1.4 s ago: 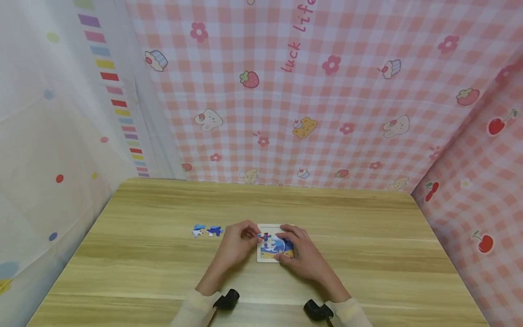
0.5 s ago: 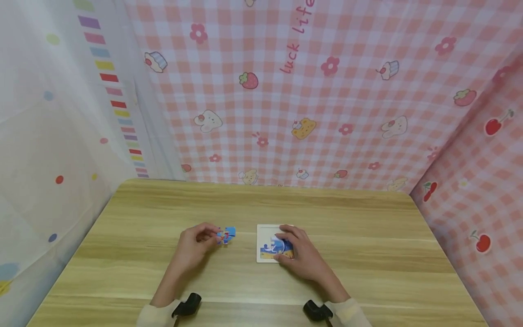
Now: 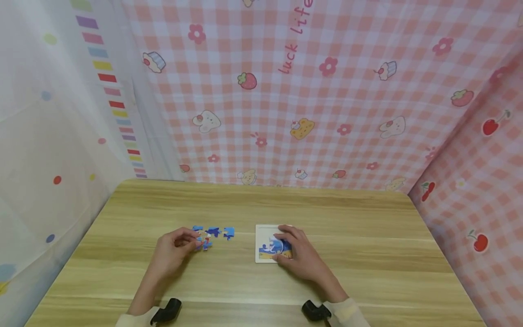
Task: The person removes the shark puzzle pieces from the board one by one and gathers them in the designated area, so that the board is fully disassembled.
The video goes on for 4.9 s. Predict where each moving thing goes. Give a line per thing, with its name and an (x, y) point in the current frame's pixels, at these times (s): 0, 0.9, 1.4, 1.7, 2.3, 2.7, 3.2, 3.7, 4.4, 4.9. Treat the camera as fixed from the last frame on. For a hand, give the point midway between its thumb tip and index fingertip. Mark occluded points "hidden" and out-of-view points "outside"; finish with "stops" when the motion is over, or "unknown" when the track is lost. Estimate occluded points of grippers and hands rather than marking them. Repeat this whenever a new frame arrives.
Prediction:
red and blue puzzle piece: (203, 243) (192, 245) stops
white and light blue puzzle piece: (275, 244) (275, 244) (275, 244) (275, 244) (275, 244) (275, 244) (276, 244) (277, 243) (277, 241) (259, 237)
left hand: (201, 235) (188, 238) (189, 235) (200, 229) (244, 228) (266, 230) (273, 237) (273, 237) (272, 234) (256, 233)

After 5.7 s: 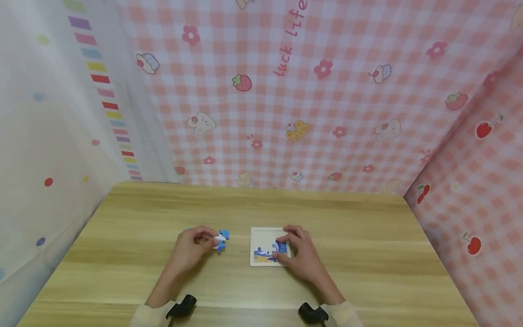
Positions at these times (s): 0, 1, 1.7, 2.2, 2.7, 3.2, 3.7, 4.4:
white and light blue puzzle piece: (220, 243) (205, 247) stops
left hand: (219, 236) (204, 241) (204, 242) (203, 239) (219, 237) (243, 235) (268, 237) (276, 242)

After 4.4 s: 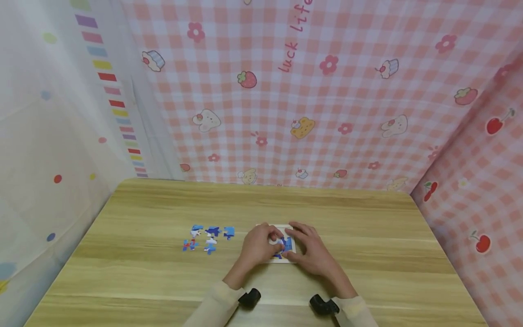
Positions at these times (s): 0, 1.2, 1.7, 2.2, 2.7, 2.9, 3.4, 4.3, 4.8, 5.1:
blue puzzle piece with dark fin: (286, 243) (281, 243) (262, 242) (243, 242) (232, 242) (230, 243) (229, 244) stops
left hand: (281, 239) (273, 236) (256, 237) (237, 237) (229, 237) (226, 239) (225, 239) (225, 237) (234, 237) (246, 240)

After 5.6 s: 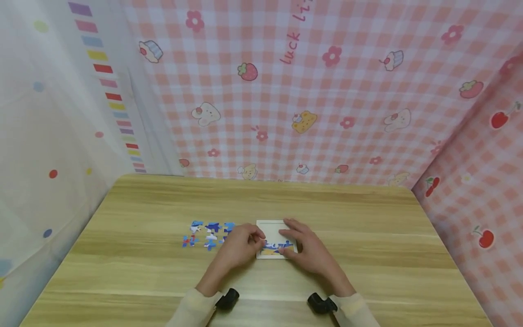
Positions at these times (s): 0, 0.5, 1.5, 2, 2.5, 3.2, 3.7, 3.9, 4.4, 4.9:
yellow, white and blue corner puzzle piece: (266, 250) (267, 250) (266, 247) (255, 243) (242, 239) (216, 242) (198, 247) (190, 249) (185, 257) (187, 257)
left hand: (263, 238) (265, 242) (263, 238) (253, 234) (240, 232) (214, 234) (198, 237) (191, 240) (187, 247) (187, 248)

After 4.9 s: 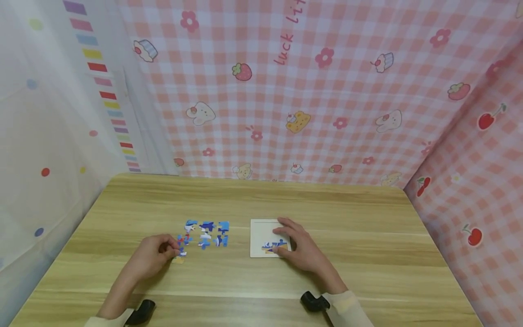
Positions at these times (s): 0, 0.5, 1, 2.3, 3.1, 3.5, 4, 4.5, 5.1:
navy, white and yellow edge puzzle piece: (270, 248) (270, 248) (270, 248) (270, 248) (272, 248) (274, 247) (272, 248) (262, 247) (231, 248)
left hand: (182, 247) (192, 236) (216, 235) (265, 236) (265, 243) (267, 242) (268, 243) (256, 243) (229, 240)

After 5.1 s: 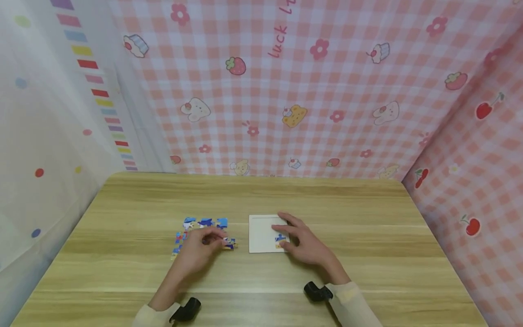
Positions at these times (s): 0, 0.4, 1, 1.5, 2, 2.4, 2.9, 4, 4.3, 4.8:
navy, white and yellow edge puzzle piece: (230, 244) (211, 246) (200, 252) stops
left hand: (227, 237) (207, 239) (197, 244) (198, 245) (218, 232) (241, 233) (266, 232) (273, 237) (272, 237) (266, 235)

